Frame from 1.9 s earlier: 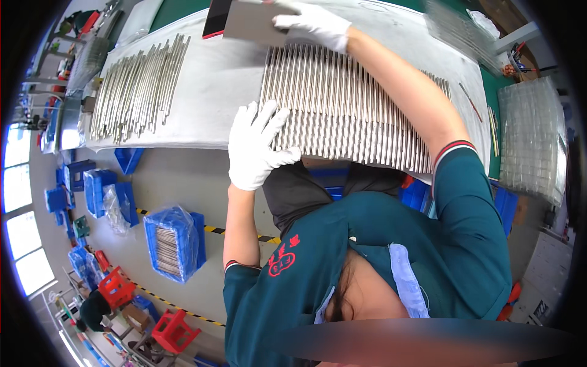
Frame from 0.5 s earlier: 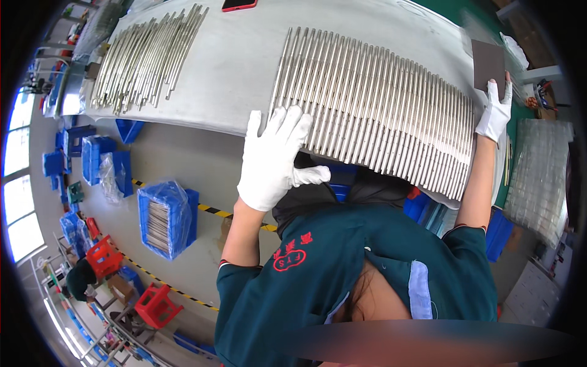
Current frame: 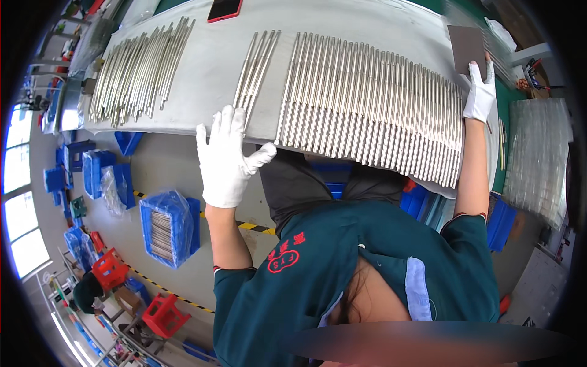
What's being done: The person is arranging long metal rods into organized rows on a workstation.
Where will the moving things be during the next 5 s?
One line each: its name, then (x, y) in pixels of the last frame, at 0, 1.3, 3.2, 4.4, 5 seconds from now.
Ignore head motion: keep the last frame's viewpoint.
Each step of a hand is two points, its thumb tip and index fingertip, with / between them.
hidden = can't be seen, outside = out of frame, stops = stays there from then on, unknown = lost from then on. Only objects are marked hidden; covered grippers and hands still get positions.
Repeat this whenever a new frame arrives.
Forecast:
gray sanding block: (467, 50) (463, 48) (454, 51) (453, 51) (448, 51)
left hand: (279, 151)/(240, 110) (337, 172)/(315, 110) (326, 162)/(307, 106) (357, 174)/(350, 117) (345, 167)/(338, 111)
right hand: (471, 59)/(482, 51) (468, 58)/(479, 49) (457, 59)/(471, 51) (455, 57)/(468, 48) (451, 53)/(466, 45)

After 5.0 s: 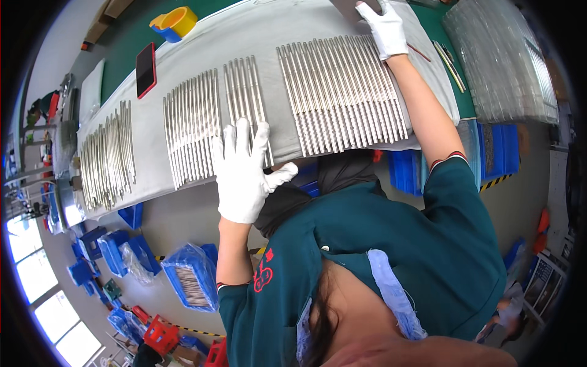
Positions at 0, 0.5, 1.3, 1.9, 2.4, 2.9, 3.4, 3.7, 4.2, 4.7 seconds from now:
gray sanding block: (353, 7) (350, 7) (376, 4) (368, 9) (363, 10) (361, 9) (361, 8) (359, 6) (363, 8) (363, 10)
row of long metal rods: (289, 103) (285, 103) (281, 109) (275, 108) (280, 104) (286, 100) (290, 99) (289, 100) (275, 109) (271, 110)
left hand: (296, 167)/(265, 123) (351, 170)/(340, 112) (347, 173)/(336, 116) (337, 168)/(325, 115) (352, 169)/(348, 113) (341, 171)/(328, 113) (342, 170)/(331, 111) (381, 170)/(385, 114) (373, 172)/(379, 118) (357, 175)/(358, 121)
right hand: (356, 8)/outside (354, 8)/outside outside outside stops

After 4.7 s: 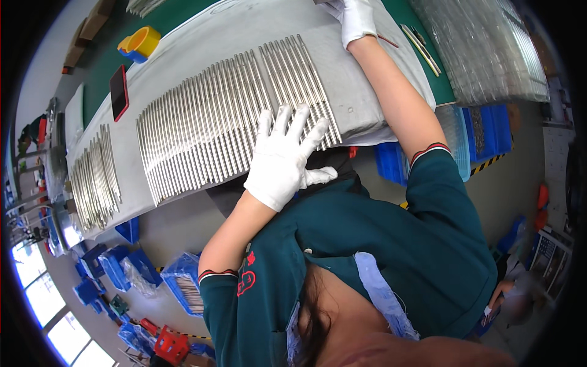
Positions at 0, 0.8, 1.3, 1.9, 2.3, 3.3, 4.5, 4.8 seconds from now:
gray sanding block: (325, 2) outside (324, 0) outside outside outside outside outside
row of long metal rods: (237, 119) (245, 111) (264, 108) (257, 108) (252, 110) (260, 103) stops
left hand: (331, 174)/(325, 118) (312, 164)/(288, 110) (266, 159)/(228, 119) (227, 157)/(187, 130) (258, 155)/(214, 118) (190, 153)/(161, 142) (340, 150)/(324, 96) (352, 147)/(340, 95)

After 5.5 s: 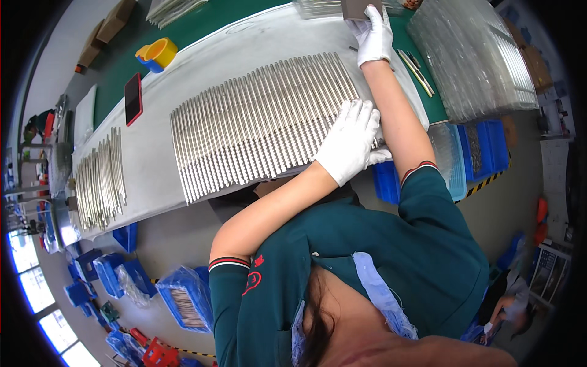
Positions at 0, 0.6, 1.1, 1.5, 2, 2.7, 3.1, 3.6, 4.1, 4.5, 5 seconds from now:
gray sanding block: (360, 8) (357, 4) (350, 4) (301, 26) (240, 107) (323, 5) (352, 1) (346, 5) stops
row of long metal rods: (268, 121) (266, 123) (266, 123) (264, 123) (256, 129) (256, 128) (258, 126) stops
left hand: (385, 156)/(372, 109) (327, 174)/(301, 122) (290, 180)/(266, 136) (273, 177)/(263, 144) (280, 177)/(269, 159) (282, 181)/(270, 155) (286, 183)/(261, 140) (240, 194)/(204, 157) (251, 193)/(215, 157) (235, 194)/(195, 165) (243, 194)/(206, 164)
right hand: (364, 8)/outside (365, 10)/(367, 4) (355, 12)/(361, 4) (314, 32)/(315, 11) (266, 103)/(241, 87) (332, 17)/outside (356, 10)/outside (351, 13)/outside stops

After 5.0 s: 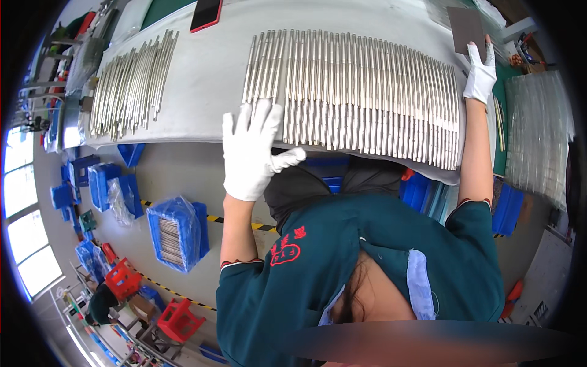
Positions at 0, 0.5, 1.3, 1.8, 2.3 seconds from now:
gray sanding block: (467, 31) (463, 31) (459, 39) stops
left hand: (304, 154)/(274, 105) (343, 160)/(322, 102) (330, 156)/(307, 103) (302, 146)/(274, 99) (367, 166)/(366, 111)
right hand: (470, 42)/(483, 35) (468, 41)/(480, 34) (462, 40)/(474, 31) stops

